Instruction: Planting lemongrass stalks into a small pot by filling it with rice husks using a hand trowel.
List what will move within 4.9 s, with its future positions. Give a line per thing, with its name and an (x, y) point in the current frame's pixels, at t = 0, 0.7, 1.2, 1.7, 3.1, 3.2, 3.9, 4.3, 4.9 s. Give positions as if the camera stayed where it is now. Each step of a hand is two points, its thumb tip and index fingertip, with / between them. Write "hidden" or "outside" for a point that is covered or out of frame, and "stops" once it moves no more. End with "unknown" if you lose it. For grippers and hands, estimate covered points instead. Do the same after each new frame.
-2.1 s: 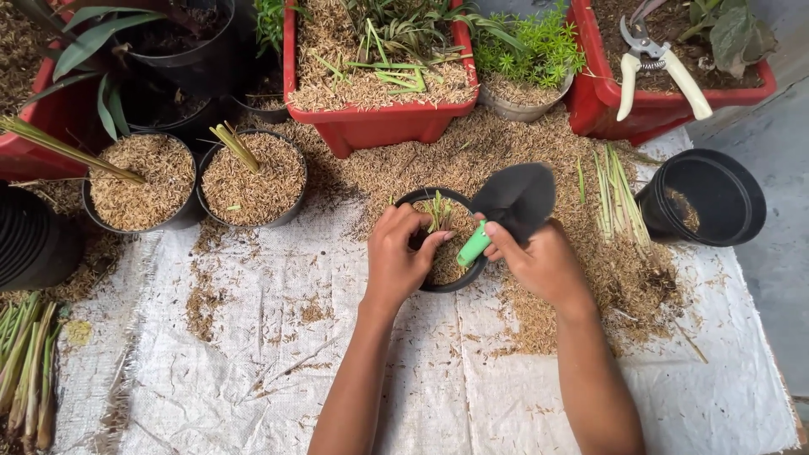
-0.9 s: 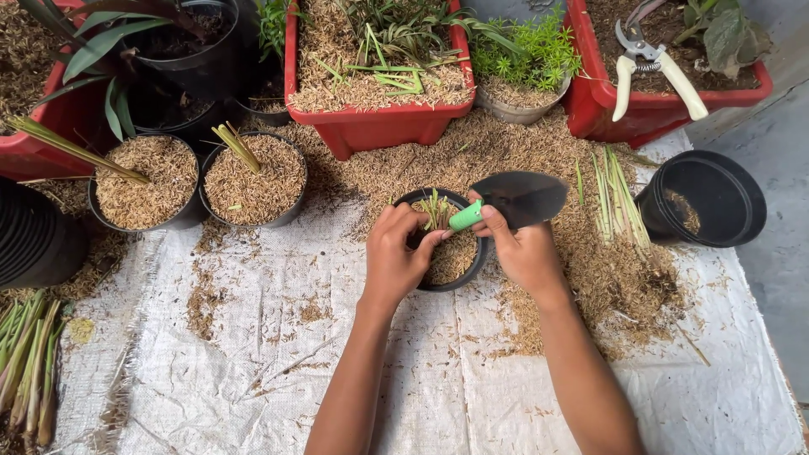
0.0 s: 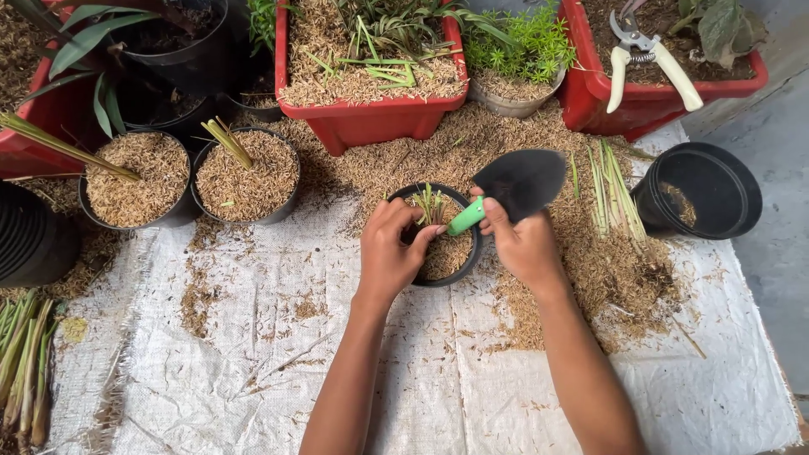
black hand trowel with green handle: (508, 192) (555, 173) (518, 254) (502, 219) (541, 137) (511, 134) (503, 135) (525, 214) (517, 207)
left hand: (442, 229)/(426, 221) (442, 229)/(426, 221) (441, 229)/(426, 221) (441, 229)/(424, 221) (375, 229)/(398, 183) (358, 232)/(390, 180) (359, 234)/(394, 186) (367, 228)/(400, 187) (373, 227)/(404, 189)
right hand: (485, 201)/(477, 206) (500, 197)/(495, 183) (552, 283)/(553, 273) (517, 255)/(515, 247) (494, 165)/(493, 151) (470, 160)/(470, 150) (475, 170)/(467, 160) (532, 227)/(511, 230) (523, 231)/(502, 231)

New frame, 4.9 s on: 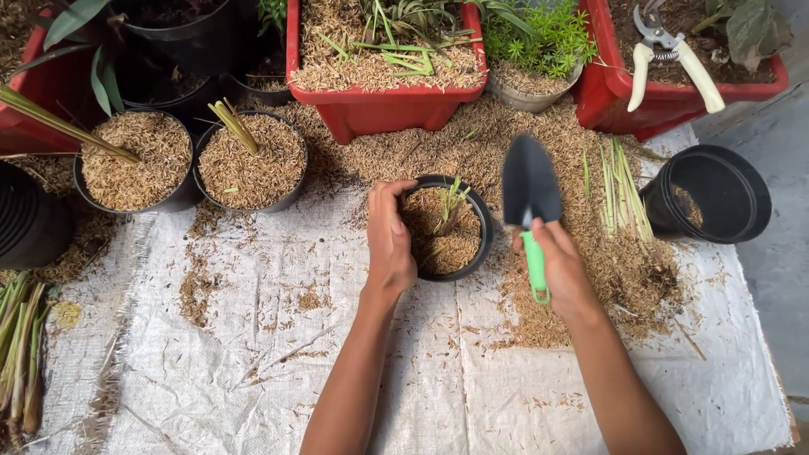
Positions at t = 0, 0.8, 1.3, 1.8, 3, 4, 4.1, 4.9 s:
black hand trowel with green handle: (532, 205) (513, 176) (503, 152) (510, 185) (602, 206) (517, 170) (532, 161) (460, 159)
left hand: (390, 221)/(418, 182) (457, 226)/(441, 219) (459, 227)/(440, 220) (458, 225)/(439, 218) (417, 217)/(406, 188) (387, 225)/(393, 194) (394, 225)/(399, 192) (388, 218)/(403, 186)
right hand: (538, 229)/(515, 228) (483, 185)/(477, 184) (467, 173)/(472, 189) (481, 203)/(474, 202) (551, 199)/(546, 191) (496, 185)/(482, 188) (501, 171)/(485, 171) (430, 188)/(431, 175)

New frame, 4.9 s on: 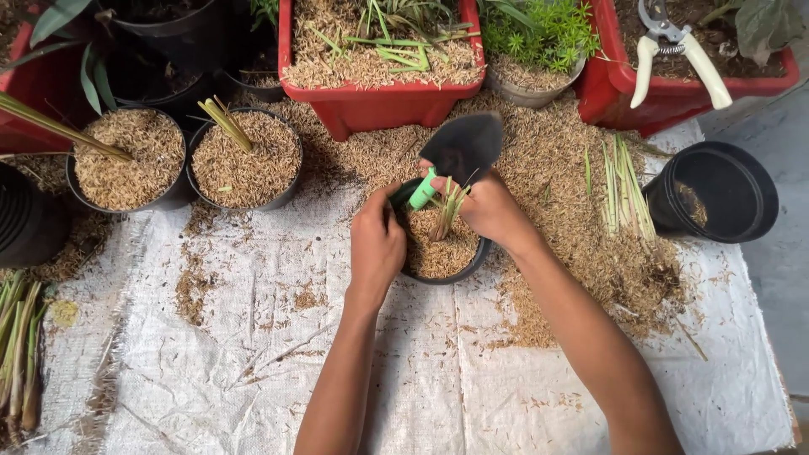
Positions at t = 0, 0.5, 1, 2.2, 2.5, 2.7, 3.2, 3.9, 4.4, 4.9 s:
black hand trowel with green handle: (456, 154) (574, 104) (539, 232) (514, 211) (526, 246) (512, 249) (522, 214) (526, 244) (520, 213) (500, 183)
left hand: (384, 216)/(399, 182) (395, 237)/(385, 212) (420, 217)/(396, 192) (408, 210)/(421, 187) (392, 209)/(420, 183) stops
right hand: (426, 184)/(427, 171) (549, 163)/(535, 148) (563, 281)/(567, 261) (542, 256)/(547, 230) (556, 289)/(551, 276) (533, 280)/(531, 273) (538, 256)/(540, 239) (556, 283)/(554, 277) (536, 244)/(538, 235) (528, 220)/(534, 214)

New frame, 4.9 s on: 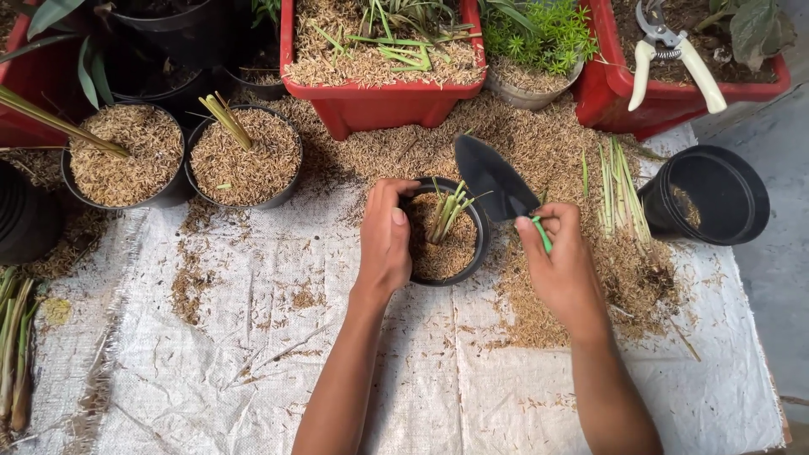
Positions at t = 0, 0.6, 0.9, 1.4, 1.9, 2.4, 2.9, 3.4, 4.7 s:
black hand trowel with green handle: (501, 186) (523, 173) (526, 180) (518, 179) (525, 202) (520, 241) (503, 271) (529, 231) (586, 152)
left hand: (394, 207)/(422, 187) (457, 229)/(435, 215) (457, 232)/(427, 231) (457, 235)/(430, 232) (457, 236)/(430, 233) (455, 234)/(429, 235) (455, 234)/(429, 234) (456, 233)/(429, 235) (465, 252)/(440, 211)
right hand: (528, 222)/(533, 217) (478, 190)/(471, 180) (492, 183)/(482, 173) (489, 183)/(479, 178) (495, 213)/(485, 208) (487, 244)/(474, 236) (471, 266)/(452, 259) (503, 234)/(491, 227) (573, 192)/(561, 186)

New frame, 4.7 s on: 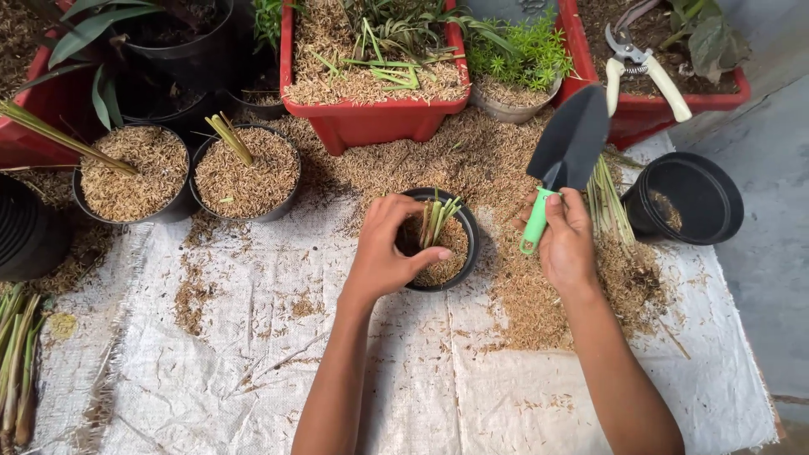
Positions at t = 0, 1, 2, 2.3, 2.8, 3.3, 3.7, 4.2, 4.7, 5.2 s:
black hand trowel with green handle: (564, 158) (500, 217) (510, 244) (493, 250) (511, 218) (478, 186) (530, 166) (507, 186) (520, 212) (504, 232)
left hand: (453, 254)/(429, 217) (383, 240)/(377, 212) (386, 248)/(370, 224) (390, 254)/(373, 228) (384, 228)/(370, 201) (440, 307)/(404, 204) (441, 306)/(408, 209) (441, 302)/(412, 222) (443, 299)/(407, 208) (443, 301)/(405, 207)
right hand: (554, 196)/(543, 190) (509, 255)/(516, 242) (547, 281)/(536, 266) (512, 267)/(508, 258) (527, 245)/(524, 229) (501, 219)/(509, 214) (486, 182)/(479, 170) (480, 190)/(467, 185) (486, 213)/(475, 210) (503, 227)/(495, 218)

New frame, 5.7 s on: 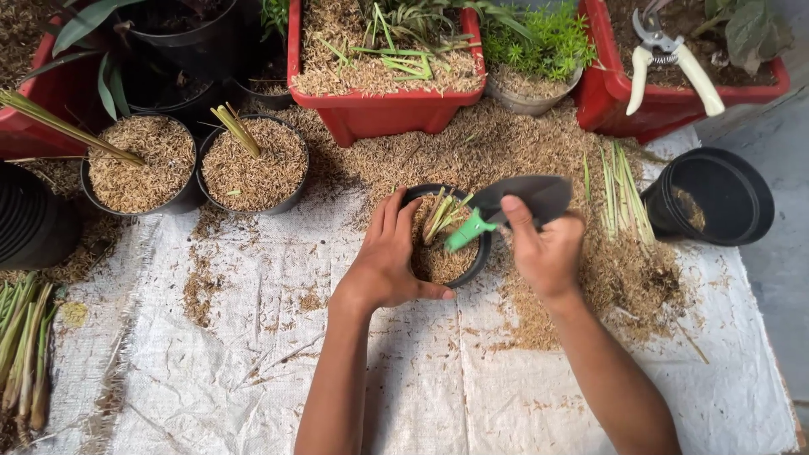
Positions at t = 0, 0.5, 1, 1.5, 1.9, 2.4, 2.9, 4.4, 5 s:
black hand trowel with green handle: (509, 209) (493, 175) (481, 162) (485, 155) (501, 185) (564, 203) (496, 243) (504, 216) (554, 200)
left hand: (455, 301)/(415, 203) (450, 302)/(412, 206) (450, 305)/(412, 219) (451, 305)/(414, 221) (451, 304)/(416, 235) (461, 294)/(418, 210) (392, 223)/(392, 203) (381, 249)/(378, 224) (410, 256)/(385, 193)
right hand: (509, 196)/(498, 216) (491, 172)/(496, 215) (487, 159)/(478, 176) (501, 158)/(490, 173) (501, 185)/(494, 202) (575, 185)/(589, 169) (503, 220)/(522, 193) (524, 264)/(516, 250) (499, 243)/(500, 217)

